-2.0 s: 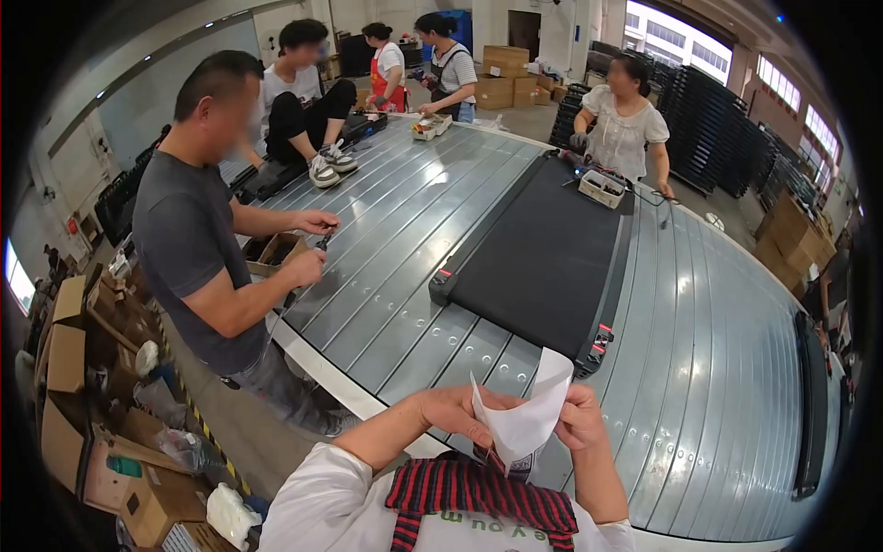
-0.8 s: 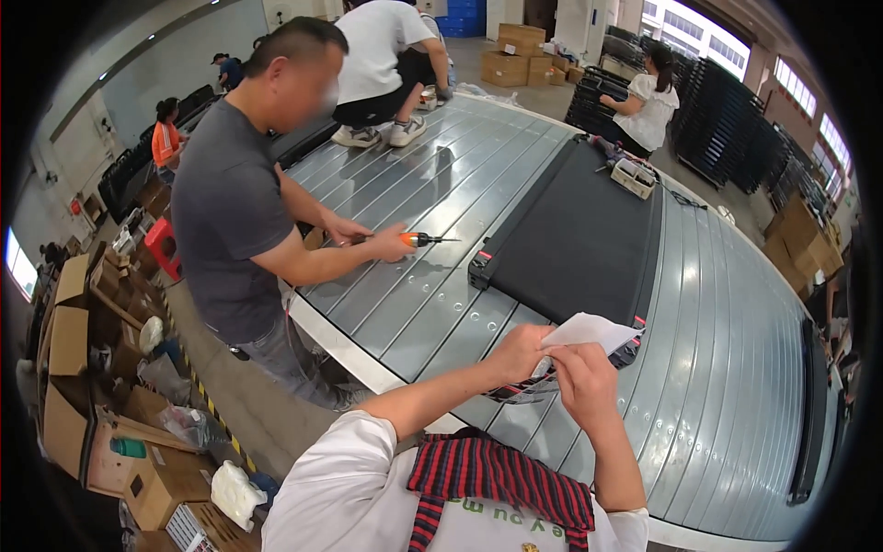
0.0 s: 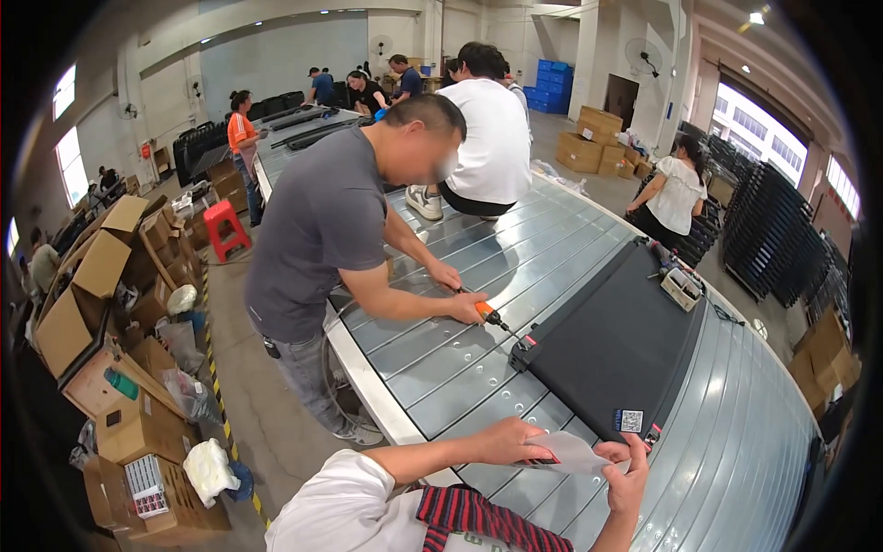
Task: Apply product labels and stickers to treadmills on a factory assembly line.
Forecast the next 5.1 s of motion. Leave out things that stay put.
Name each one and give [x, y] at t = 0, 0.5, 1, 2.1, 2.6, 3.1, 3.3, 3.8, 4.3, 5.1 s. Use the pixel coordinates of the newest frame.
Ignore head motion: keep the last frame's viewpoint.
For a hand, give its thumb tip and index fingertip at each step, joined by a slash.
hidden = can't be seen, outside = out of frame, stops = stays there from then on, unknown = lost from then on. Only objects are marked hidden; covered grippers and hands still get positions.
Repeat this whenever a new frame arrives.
white sticker sheet: [566, 453] [534, 457] [510, 469] [461, 427] [462, 423] [453, 370] [461, 361] [496, 359] stops
QR code sticker: [629, 421] [565, 424] hidden [471, 407] [506, 398] [527, 379] [542, 368] [551, 347] [545, 355] [544, 353]
left hand: [549, 454]/[544, 451] [535, 463]/[524, 454] [500, 472]/[498, 469] [453, 436]/[464, 432] [438, 410]/[451, 409] [441, 363]/[452, 364] [451, 352]/[460, 355] [502, 351]/[503, 352] [502, 353]/[505, 353] [509, 353]/[511, 355]
right hand: [604, 468]/[624, 431] [547, 469]/[567, 431] [522, 473]/[526, 456] [475, 436]/[476, 408] [505, 409]/[510, 402] [529, 382]/[530, 388] [541, 370]/[542, 375] [554, 347]/[553, 353] [550, 354]/[549, 357] [548, 352]/[547, 356]

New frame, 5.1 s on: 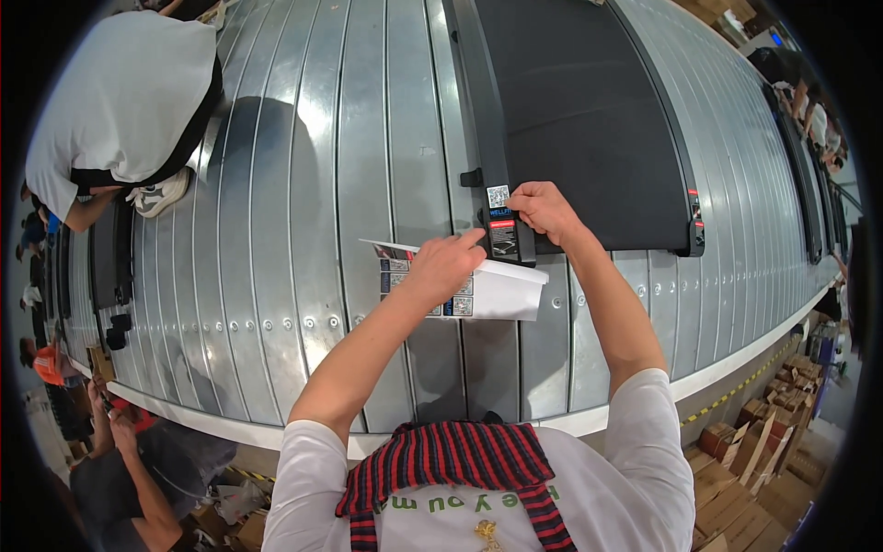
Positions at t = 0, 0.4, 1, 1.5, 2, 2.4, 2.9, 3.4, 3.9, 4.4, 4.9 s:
white sticker sheet: [466, 287] [463, 284] [464, 282] [463, 283] [437, 330] [402, 422] [371, 446] [337, 424] [294, 406] [240, 406] [210, 412]
red and black warning sticker: hidden hidden hidden hidden hidden hidden hidden hidden [278, 407] [246, 418] [225, 424]
black U-shaped treadmill handlebar: hidden hidden hidden [591, 63] [591, 63] [591, 63] [640, 196] [616, 287] [568, 344] stops
left hand: [468, 262]/[471, 259] [469, 260]/[471, 256] [473, 254]/[476, 253] [475, 255]/[475, 256] [429, 323]/[431, 320] [373, 419]/[388, 411] [325, 456]/[341, 448] [301, 445]/[303, 432] [267, 427]/[270, 399] [225, 415]/[233, 395] [209, 424]/[225, 401]

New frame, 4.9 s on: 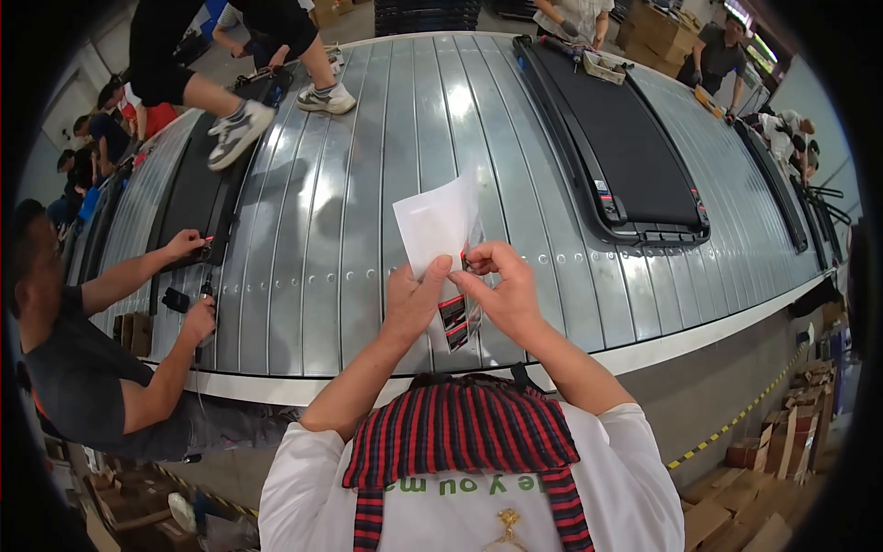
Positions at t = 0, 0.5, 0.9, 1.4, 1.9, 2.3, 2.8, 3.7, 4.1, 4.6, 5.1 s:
white sticker sheet: [441, 255] [409, 287] [406, 291] [423, 266] [445, 334] [427, 461] outside outside outside outside [689, 512]
red and black warning sticker: [466, 261] [443, 271] [423, 279] [398, 289] hidden hidden hidden hidden outside outside [659, 545]
left hand: [446, 260]/[448, 258] [411, 281]/[419, 287] [405, 282]/[411, 281] [413, 288]/[416, 289] [437, 351]/[432, 348] [410, 456]/[404, 453] outside outside outside outside [685, 505]/[686, 506]
right hand: [458, 276]/[471, 259] [436, 288]/[433, 276] [436, 291]/[435, 284] [420, 303]/[419, 291] [450, 353]/[440, 359] [462, 430]/[449, 440] [440, 527]/[377, 547] outside outside outside [674, 532]/[690, 534]

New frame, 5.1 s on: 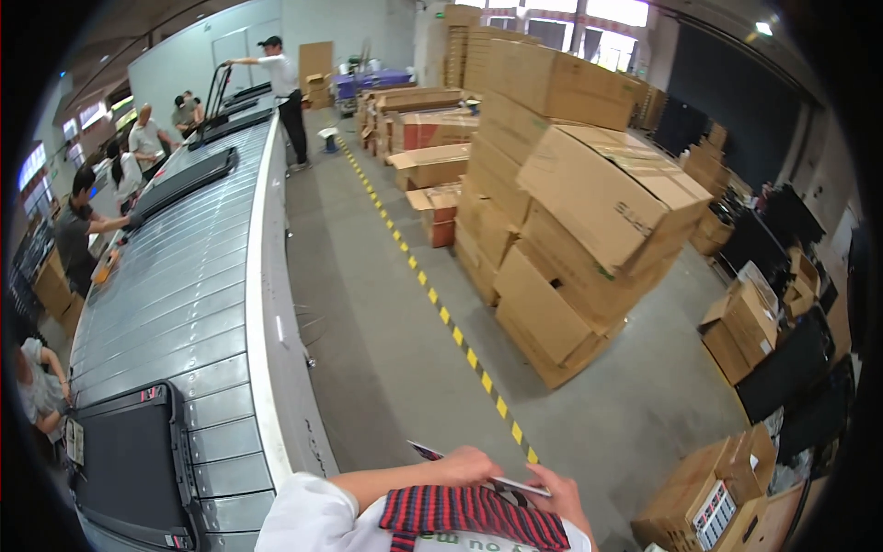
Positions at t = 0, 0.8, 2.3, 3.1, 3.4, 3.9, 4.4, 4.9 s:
white sticker sheet: [497, 479] [382, 300] [365, 189] [368, 190] [371, 217] [412, 276] [499, 372] [592, 393]
red and black warning sticker: [545, 499] [382, 278] [374, 178] [379, 188] [383, 216] [420, 283] [526, 392] [627, 493]
left hand: [487, 487]/[488, 483] [368, 313]/[373, 308] [362, 192]/[363, 193] [366, 191]/[368, 194] [372, 216]/[372, 221] [414, 275]/[412, 280] [503, 358]/[504, 363] [595, 387]/[592, 384]
right hand: [527, 497]/[530, 470] [409, 291]/[389, 275] [371, 187]/[375, 179] [366, 194]/[376, 187] [365, 222]/[377, 215] [394, 281]/[412, 280] [461, 393]/[486, 402] [603, 497]/[622, 498]

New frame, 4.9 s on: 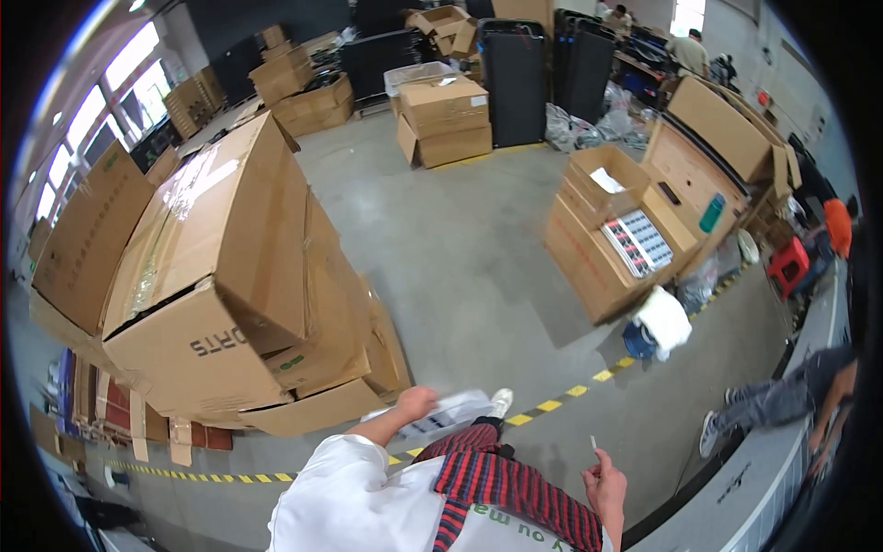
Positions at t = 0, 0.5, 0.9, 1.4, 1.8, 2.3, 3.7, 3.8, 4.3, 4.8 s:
white sticker sheet: [441, 411] [518, 289] [522, 264] [512, 237] [502, 251] [524, 247] [653, 423] [643, 434] [678, 489] [739, 543]
red and black warning sticker: [595, 444] [641, 303] [651, 231] [640, 236] [631, 239] [620, 243] [584, 548] outside outside outside
left hand: [437, 406]/[431, 405] [515, 301]/[507, 302] [517, 272]/[510, 273] [507, 241]/[501, 244] [497, 253]/[496, 255] [518, 250]/[518, 252] [647, 420]/[645, 410] [634, 427]/[635, 419] [680, 473]/[680, 467] [748, 531]/[745, 536]
right hand: [586, 477]/[598, 454] [636, 329]/[639, 311] [650, 255]/[649, 241] [611, 215]/[606, 204] [605, 227]/[603, 229] [624, 270]/[626, 266] [561, 546]/[557, 546] outside outside outside

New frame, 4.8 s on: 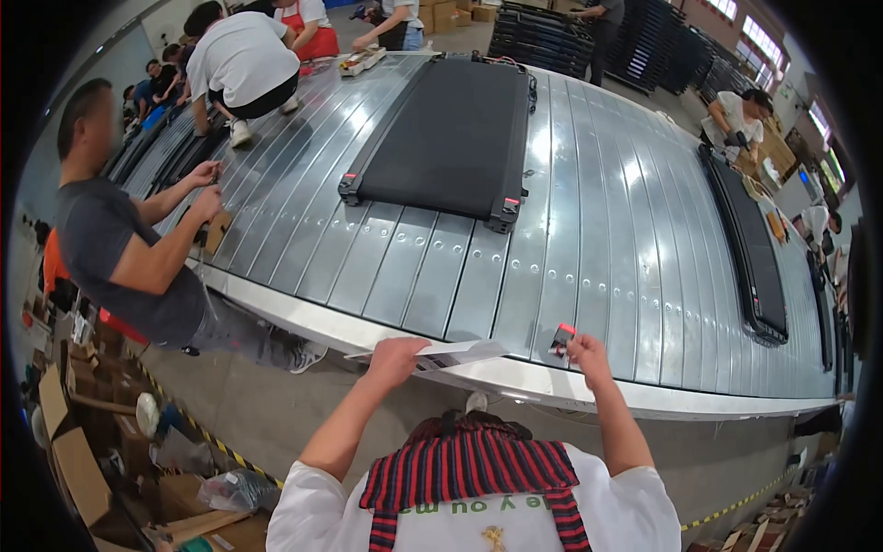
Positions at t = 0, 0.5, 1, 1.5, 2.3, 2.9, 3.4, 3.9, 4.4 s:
white sticker sheet: [444, 355] [477, 249] [479, 225] [479, 230] [478, 228] [476, 234] [476, 232] [399, 210] [351, 244]
red and black warning sticker: [563, 339] [542, 206] [516, 188] [513, 191] [514, 190] [512, 183] [511, 187] [512, 179] [512, 179]
left hand: [420, 353]/[429, 348] [459, 246]/[466, 246] [483, 215]/[485, 214] [484, 216]/[488, 215] [487, 213]/[490, 214] [487, 218]/[491, 221] [489, 217]/[489, 219] [377, 208]/[378, 204] [332, 253]/[335, 248]
right hand: [568, 344]/[569, 349] [548, 213]/[548, 218] [522, 199]/[522, 201] [519, 202]/[520, 206] [521, 201]/[521, 205] [519, 203]/[521, 207] [510, 191]/[529, 203] [514, 248]/[507, 258] [404, 228]/[396, 235]

